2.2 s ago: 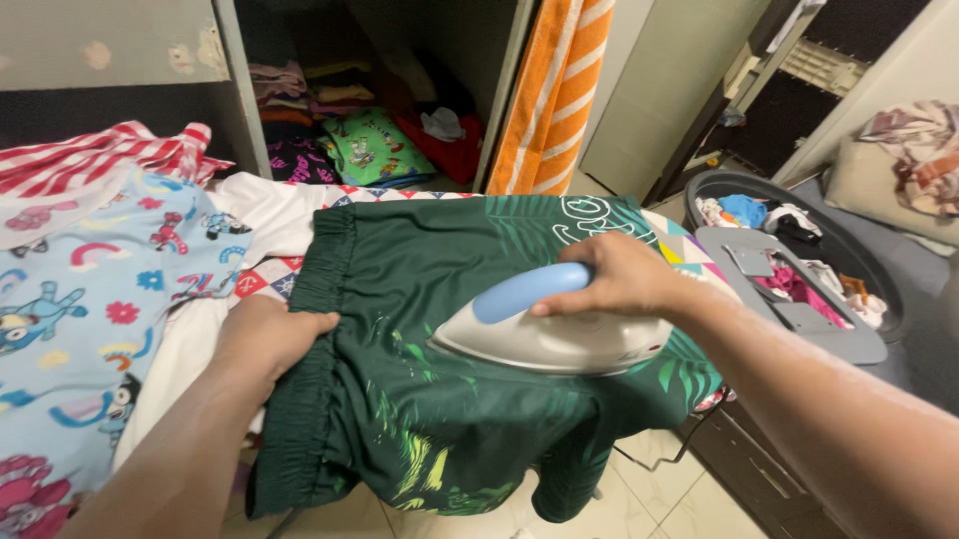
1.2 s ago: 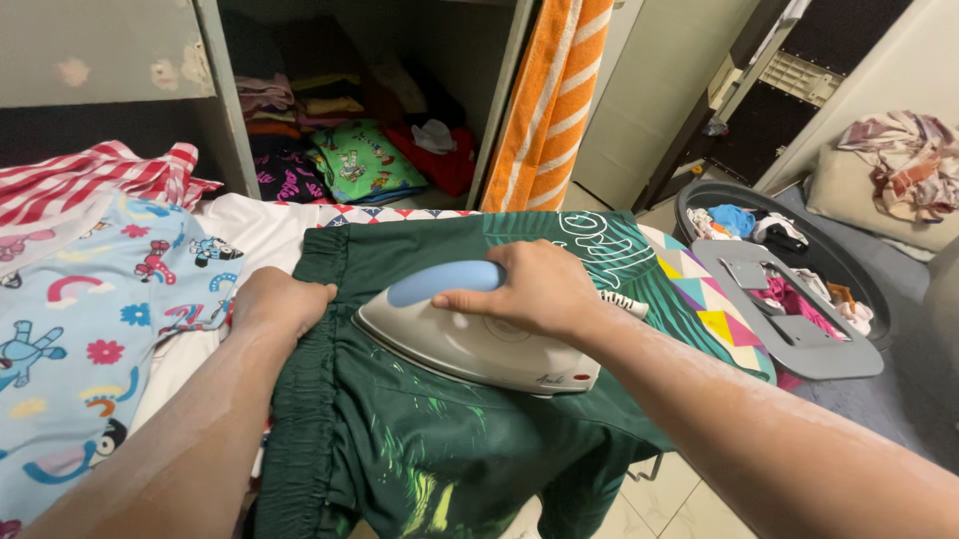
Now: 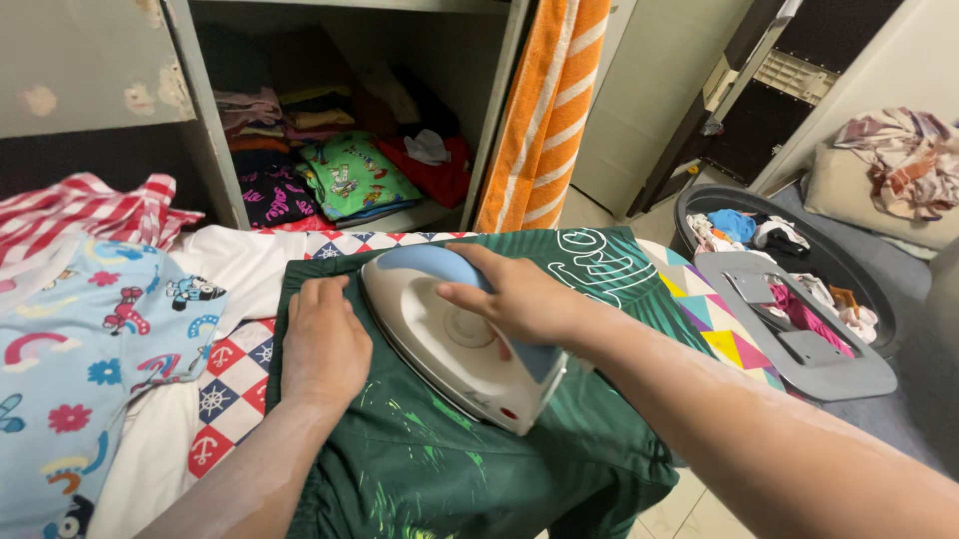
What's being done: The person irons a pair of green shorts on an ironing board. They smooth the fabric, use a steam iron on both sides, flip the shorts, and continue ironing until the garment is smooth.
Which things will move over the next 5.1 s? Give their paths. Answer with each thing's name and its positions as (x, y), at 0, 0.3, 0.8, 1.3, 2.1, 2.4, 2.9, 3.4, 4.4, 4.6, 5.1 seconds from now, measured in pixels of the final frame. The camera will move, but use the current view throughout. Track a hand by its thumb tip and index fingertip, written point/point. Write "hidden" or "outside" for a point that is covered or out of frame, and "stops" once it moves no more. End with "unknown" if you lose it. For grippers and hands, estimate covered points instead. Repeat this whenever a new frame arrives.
white iron with blue handle: (457, 335) (476, 324) (534, 314) (543, 314) (552, 340) (495, 370) (560, 366) (498, 406) (677, 384) (693, 391) (652, 412)
green leaf-print shorts: (465, 416) (465, 416) (465, 416) (465, 416) (485, 413) (478, 427) (485, 415) (479, 438) (498, 420) stops
left hand: (345, 309)/(345, 281) (365, 311)/(352, 279) (374, 314)/(348, 279) (456, 340)/(425, 290) (333, 394)/(260, 415) (312, 385)/(266, 399) (291, 387)/(250, 404) (307, 386)/(253, 402) (475, 394)/(430, 340) (472, 396)/(427, 338) (476, 363)/(448, 325)
right hand: (440, 292)/(448, 252) (455, 271)/(476, 233) (520, 254)/(539, 232) (529, 274)/(534, 231) (572, 328)/(562, 308) (513, 344)/(506, 319) (587, 346)/(580, 325) (523, 389)/(518, 364) (703, 368)/(692, 348) (723, 381)/(715, 365) (684, 396)/(677, 371)

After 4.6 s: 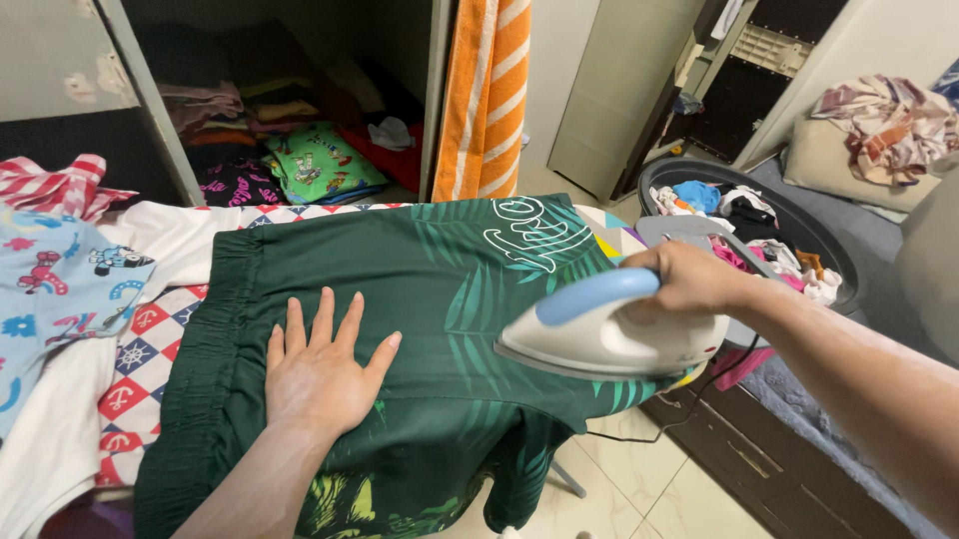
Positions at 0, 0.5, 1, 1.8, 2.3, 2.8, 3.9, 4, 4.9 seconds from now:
white iron with blue handle: (608, 329) (562, 348) (597, 290) (547, 280) (461, 304) (419, 299) (576, 270) (575, 274) (586, 279)
green leaf-print shorts: (414, 356) (414, 356) (414, 356) (414, 356) (414, 356) (401, 372) (412, 362) stops
left hand: (393, 342)/(354, 292) (402, 314)/(377, 281) (431, 321)/(401, 279) (431, 324)/(395, 281) (265, 321)/(234, 289) (238, 311)/(193, 303) (404, 299)/(380, 257) (403, 298)/(379, 256) (459, 307)/(447, 269)
right hand: (634, 317)/(629, 303) (590, 330)/(586, 308) (621, 260)/(619, 238) (569, 254)/(561, 224) (478, 285)/(478, 265) (432, 270)/(430, 242) (572, 223)/(599, 228) (567, 230)/(590, 240) (583, 241)/(597, 246)

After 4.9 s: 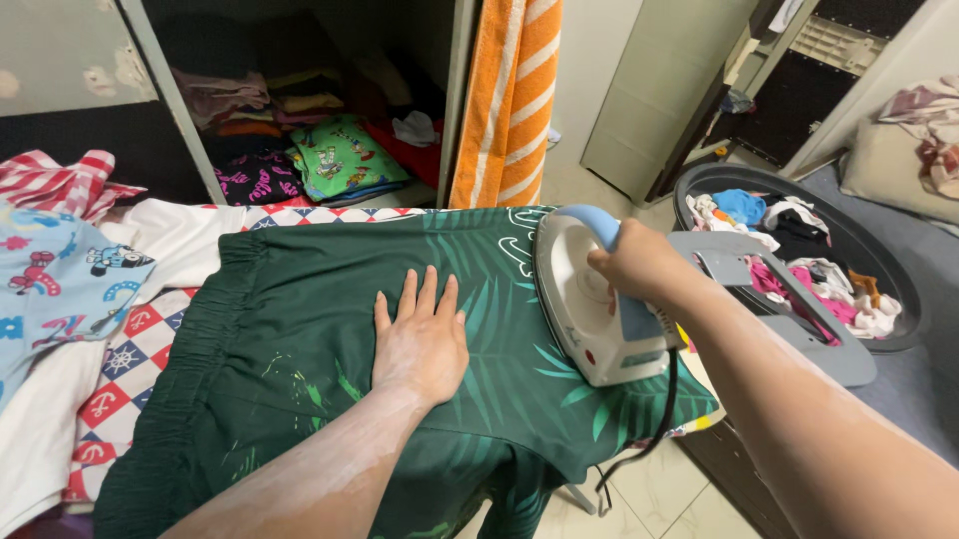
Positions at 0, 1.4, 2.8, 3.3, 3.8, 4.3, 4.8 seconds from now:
white iron with blue handle: (596, 296) (552, 320) (568, 295) (445, 315) (460, 275) (523, 267) (598, 268)
left hand: (458, 320)/(449, 279) (344, 310)/(317, 282) (328, 324)/(304, 290) (257, 283)/(184, 282) (240, 285)/(202, 282) (454, 296)/(429, 247) (465, 312)/(445, 268)
right hand: (595, 257)/(612, 262) (575, 305)/(547, 283) (581, 268)/(589, 262) (460, 293)/(464, 273) (473, 241)/(479, 225) (512, 209)/(540, 220) (592, 205)/(624, 217)

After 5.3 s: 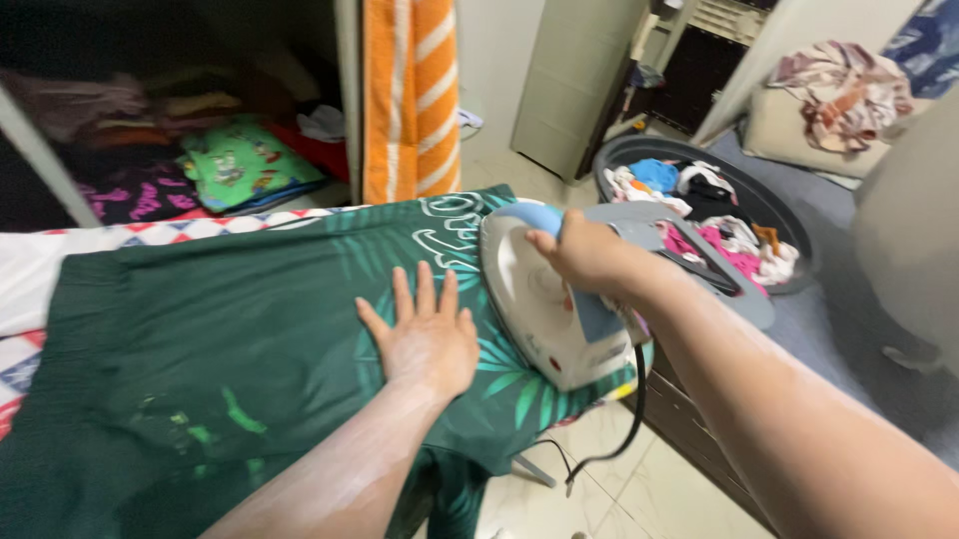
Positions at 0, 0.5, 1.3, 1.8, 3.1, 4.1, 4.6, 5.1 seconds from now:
white iron with blue handle: (551, 296) (551, 282) (549, 280) (534, 300) (317, 401) (531, 345) (521, 324) (520, 282)
green leaf-print shorts: (315, 374) (315, 374) (315, 374) (315, 374) (325, 392) stops
left hand: (464, 317)/(446, 272) (466, 320)/(450, 275) (467, 324)/(448, 278) (301, 388)/(259, 330) (101, 437)/(90, 446) (258, 340)/(223, 331) (380, 346)/(351, 295) (380, 345)/(351, 297)
right hand: (529, 234)/(562, 251) (533, 217)/(570, 228) (532, 219)/(565, 234) (563, 293)/(538, 269) (343, 389)/(338, 363) (526, 320)/(546, 283) (523, 294)/(527, 269) (512, 246)/(527, 239)

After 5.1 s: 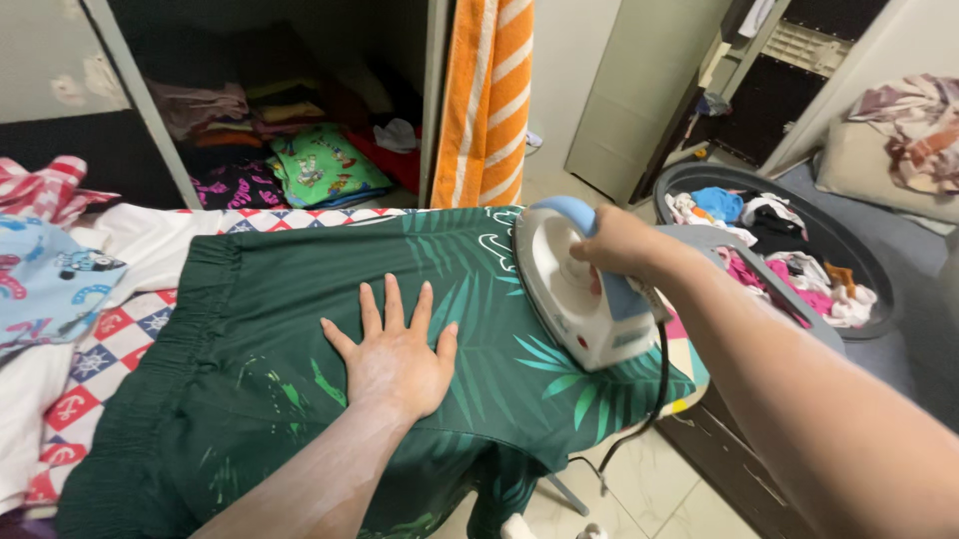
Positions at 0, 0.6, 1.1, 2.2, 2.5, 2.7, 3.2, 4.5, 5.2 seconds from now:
white iron with blue handle: (578, 284) (601, 269) (647, 336) (396, 360) (375, 365) (363, 337) (340, 295) (551, 281) (569, 267)
left hand: (448, 330)/(423, 285) (448, 331)/(423, 287) (445, 330)/(418, 286) (228, 321)/(232, 308) (250, 299)/(245, 272) (254, 313)/(248, 275) (254, 316)/(247, 280) (397, 330)/(355, 299) (478, 319)/(447, 273)
right hand: (574, 250)/(588, 244) (602, 234)/(616, 231) (659, 326)/(653, 301) (395, 347)/(402, 282) (401, 350)/(377, 257) (369, 317)/(376, 244) (330, 270)/(336, 191) (547, 256)/(572, 194) (568, 237)/(578, 180)

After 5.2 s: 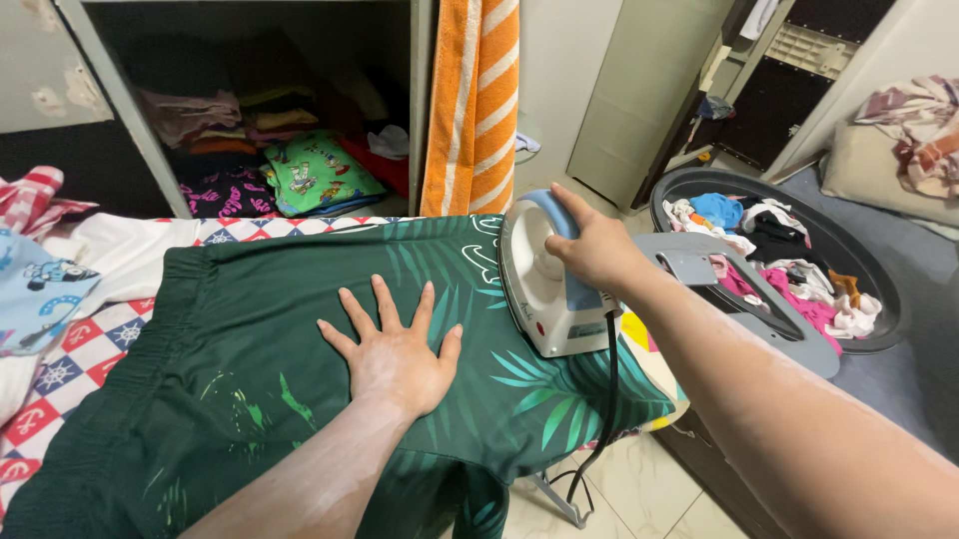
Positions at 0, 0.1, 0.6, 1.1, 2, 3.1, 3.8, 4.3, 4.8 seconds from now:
white iron with blue handle: (551, 275) (555, 279) (581, 348) (398, 391) (315, 394) (315, 369) (315, 364) (336, 371) (326, 327)
green leaf-print shorts: (375, 386) (375, 386) (375, 386) (375, 386) (355, 403) (353, 414) (299, 424) stops
left hand: (456, 332)/(425, 284) (455, 335)/(425, 285) (311, 378)/(282, 325) (205, 340)/(236, 345) (161, 355)/(168, 362) (183, 364)/(156, 380) (213, 356)/(187, 296) (252, 373)/(219, 315) (249, 339)/(233, 301)
right hand: (549, 244)/(560, 185) (554, 253)/(583, 195) (635, 341)/(586, 328) (420, 391)/(419, 362) (303, 400)/(335, 355) (294, 359)/(337, 325) (270, 315)/(338, 312) (282, 319)/(361, 324) (283, 269)/(347, 290)

